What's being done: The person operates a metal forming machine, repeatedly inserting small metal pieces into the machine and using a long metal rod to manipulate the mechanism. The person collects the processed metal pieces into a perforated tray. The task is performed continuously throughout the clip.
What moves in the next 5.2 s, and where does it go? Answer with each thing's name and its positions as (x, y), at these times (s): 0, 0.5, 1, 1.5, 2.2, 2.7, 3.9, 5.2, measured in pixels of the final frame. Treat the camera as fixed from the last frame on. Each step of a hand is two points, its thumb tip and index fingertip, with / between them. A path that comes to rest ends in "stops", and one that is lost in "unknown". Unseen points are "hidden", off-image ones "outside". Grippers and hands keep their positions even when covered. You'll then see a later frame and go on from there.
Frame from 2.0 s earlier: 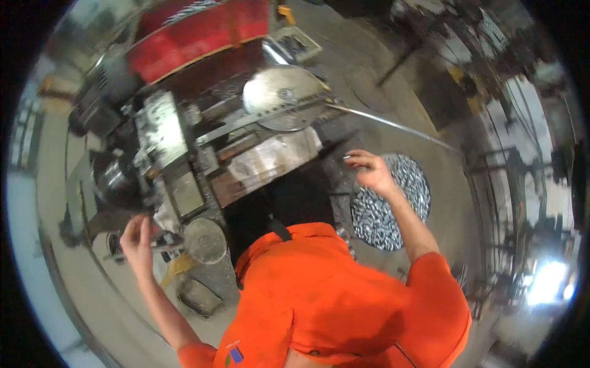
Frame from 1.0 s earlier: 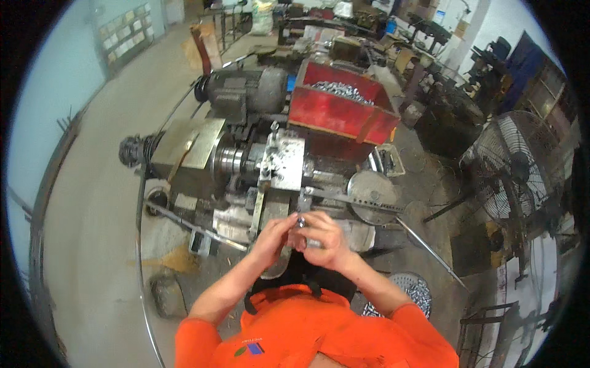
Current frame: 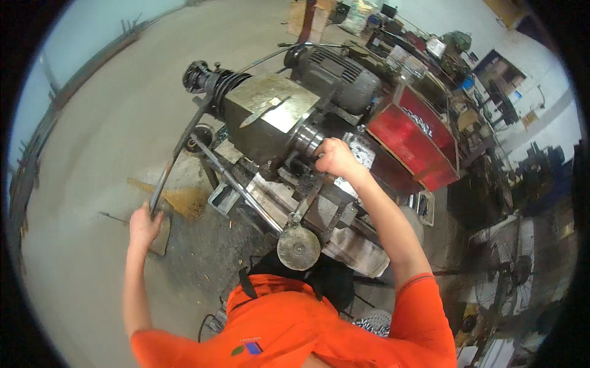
long curved metal lever: (164, 179) (134, 150) (140, 163) (140, 163) (140, 163) (140, 163) (140, 163) (164, 172)
metal lever with large disc: (429, 302) (429, 302) (429, 302) (417, 304) (378, 306) (405, 307) (428, 300) (428, 300)
small shiny metal piece: (318, 147) (324, 150) (316, 150) (316, 150) (316, 150) (316, 150) (316, 150) (383, 129)
left hand: (158, 215)/(148, 209) (112, 174)/(112, 170) (216, 205)/(211, 195) (198, 165)/(196, 165) (209, 153)/(209, 154) (214, 153)/(213, 159) (217, 205)/(207, 199) (159, 197)/(147, 204)
right hand: (321, 162)/(320, 157) (324, 166)/(320, 157) (395, 240)/(398, 225) (417, 317)/(419, 316) (356, 337)/(353, 331) (401, 327)/(406, 323) (393, 263)/(396, 249) (379, 152)/(380, 137)

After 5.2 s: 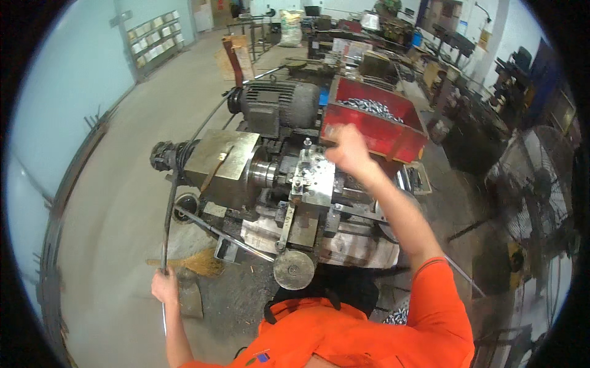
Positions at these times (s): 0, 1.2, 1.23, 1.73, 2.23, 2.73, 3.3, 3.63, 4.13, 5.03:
long curved metal lever: (166, 244) (187, 237) (187, 237) (187, 237) (187, 237) (187, 237) (187, 237) (161, 266) (132, 253) (145, 245)
small shiny metal piece: hidden hidden hidden (378, 245) (320, 232) (285, 216) (282, 177) hidden hidden (284, 177)
left hand: (169, 266)/(163, 275) (246, 225)/(242, 227) (246, 225)/(242, 227) (303, 227)/(306, 232) (323, 233)/(319, 240) (287, 218)/(285, 227) (157, 273)/(151, 270) (177, 294)/(170, 294) (130, 283)/(127, 281) (215, 251)/(215, 246)
right hand: (332, 155)/(328, 140) (406, 319)/(408, 319) (407, 318)/(410, 319) (388, 274)/(376, 253) (332, 256)/(321, 242) (301, 241)/(289, 231) (287, 187)/(288, 182) (289, 179)/(286, 176) (292, 176)/(291, 174) (414, 233)/(411, 219)

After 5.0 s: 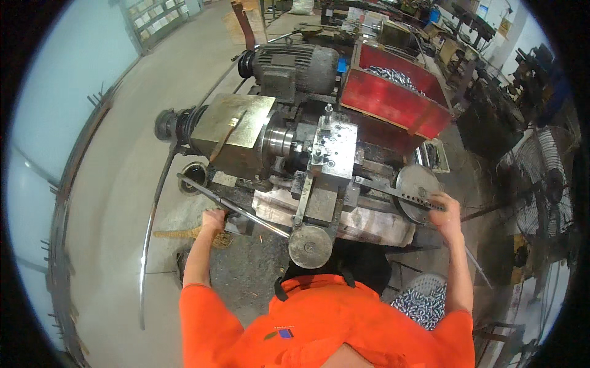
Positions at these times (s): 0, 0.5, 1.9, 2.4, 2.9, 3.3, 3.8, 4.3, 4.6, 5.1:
long curved metal lever: (150, 225) (150, 225) (150, 225) (150, 225) (150, 225) (151, 209) (142, 212) (169, 221) (170, 210) (165, 195)
metal lever with large disc: (470, 255) (457, 257) (467, 245) (463, 251) (464, 253) (468, 257) stops
small shiny metal piece: (300, 145) (300, 145) (300, 145) (300, 145) (300, 145) (300, 145) (289, 145) (288, 143) (379, 76) hidden
left hand: (222, 224)/(222, 218) (195, 192)/(197, 197) (203, 189)/(207, 192) (239, 221)/(230, 223) (235, 230)/(227, 224) (158, 208)/(152, 201) (140, 232)/(135, 237) (176, 248)/(169, 251) (177, 237)/(175, 237) (162, 221)/(163, 220)
right hand: (433, 213)/(430, 198) (454, 272)/(461, 268) (466, 250)/(474, 238) (458, 258)/(470, 250) (453, 243)/(461, 229) (315, 161)/(313, 148) (294, 162)/(296, 154) (295, 157)/(296, 149) (376, 102)/(374, 91) (449, 241)/(450, 231)

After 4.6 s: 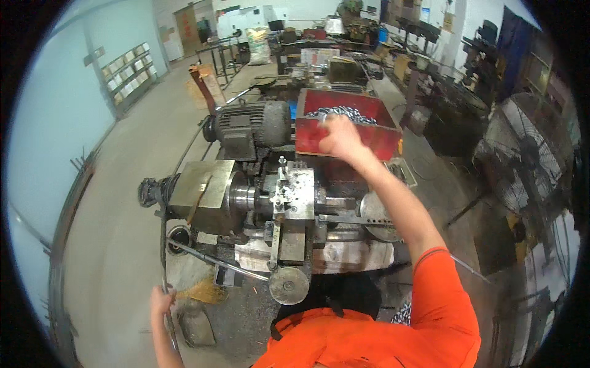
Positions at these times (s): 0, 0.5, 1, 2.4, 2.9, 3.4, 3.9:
long curved metal lever: (163, 267) (158, 254) (158, 254) (158, 254) (158, 254) (167, 295) (139, 279)
small shiny metal piece: hidden hidden hidden (305, 249) (277, 214) (264, 195) (274, 197)
left hand: (173, 291)/(171, 291) (158, 278)/(158, 278) (148, 272)/(151, 272) (298, 246)/(298, 262) (235, 237)/(237, 236) (171, 312)/(165, 309) (136, 304)/(133, 302)
right hand: (325, 145)/(322, 134) (430, 250)/(429, 240) (412, 318)/(415, 312) (314, 276)/(298, 264) (289, 233)/(281, 223) (267, 205)/(266, 201) (271, 203)/(270, 202)

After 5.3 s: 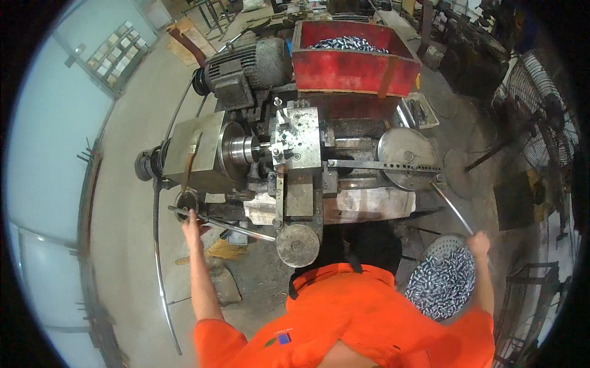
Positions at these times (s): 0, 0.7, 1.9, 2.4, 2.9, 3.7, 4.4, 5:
long curved metal lever: (157, 253) (157, 253) (157, 253) (157, 253) (153, 258) (170, 250) (244, 239) (244, 239)
metal lever with large disc: (464, 224) (429, 245) (480, 199) stops
left hand: (190, 212)/(196, 215) (199, 209)/(202, 210) (233, 234)/(230, 228) (192, 247)/(189, 241) (160, 270)/(156, 279) (186, 268)/(177, 270) (240, 207)/(238, 209) (241, 205)/(238, 208)
right hand: (469, 240)/(474, 237) (428, 277)/(427, 267) (492, 248)/(497, 237) (349, 156)/(338, 137) (261, 164)/(260, 155) (309, 91)/(300, 65) (434, 261)/(437, 259) (437, 260)/(439, 256)

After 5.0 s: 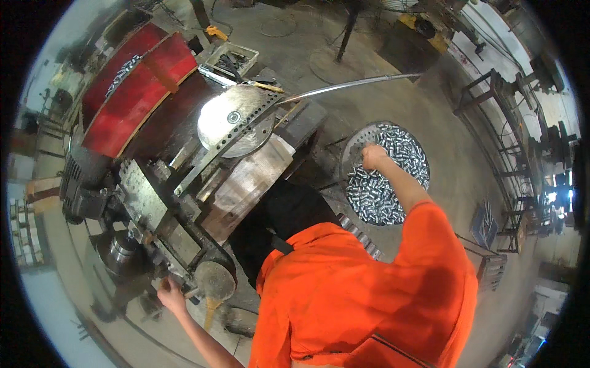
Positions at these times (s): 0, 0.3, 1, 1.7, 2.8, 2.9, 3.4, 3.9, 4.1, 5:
long curved metal lever: (152, 339) (152, 339) (152, 339) (187, 359) (178, 358) stops
metal lever with small disc: (172, 304) (172, 304) (172, 304) (172, 304) (172, 304) (172, 304) (172, 304) (176, 301) (175, 301) (187, 291)
metal lever with large disc: (352, 84) (352, 84) (352, 84) (352, 84) (352, 84) (352, 84) (359, 97) (326, 167) (324, 169) (356, 84)
sliding metal tool block: (143, 195) (143, 195) (143, 195) (143, 195) (143, 195) (143, 195) (143, 195) (152, 189) (152, 189) (169, 174)
small shiny metal piece: hidden (311, 157) (187, 237) (136, 220) stops
left hand: (170, 276)/(171, 278) (159, 275)/(161, 274) (183, 251)/(192, 253) (198, 362)/(200, 362) (198, 300)/(193, 300) (206, 299)/(199, 297) (160, 313)/(165, 310) (159, 302)/(159, 299) (157, 301)/(161, 298) (196, 292)/(195, 297)
right hand: (366, 162)/(366, 157) (322, 170)/(313, 162) (211, 261)/(189, 259) (141, 231)/(138, 229) (215, 158)/(195, 152) (254, 137)/(235, 127) (371, 107)/(375, 98) (352, 198)/(347, 194) (351, 199)/(344, 195) (337, 159)/(329, 139)

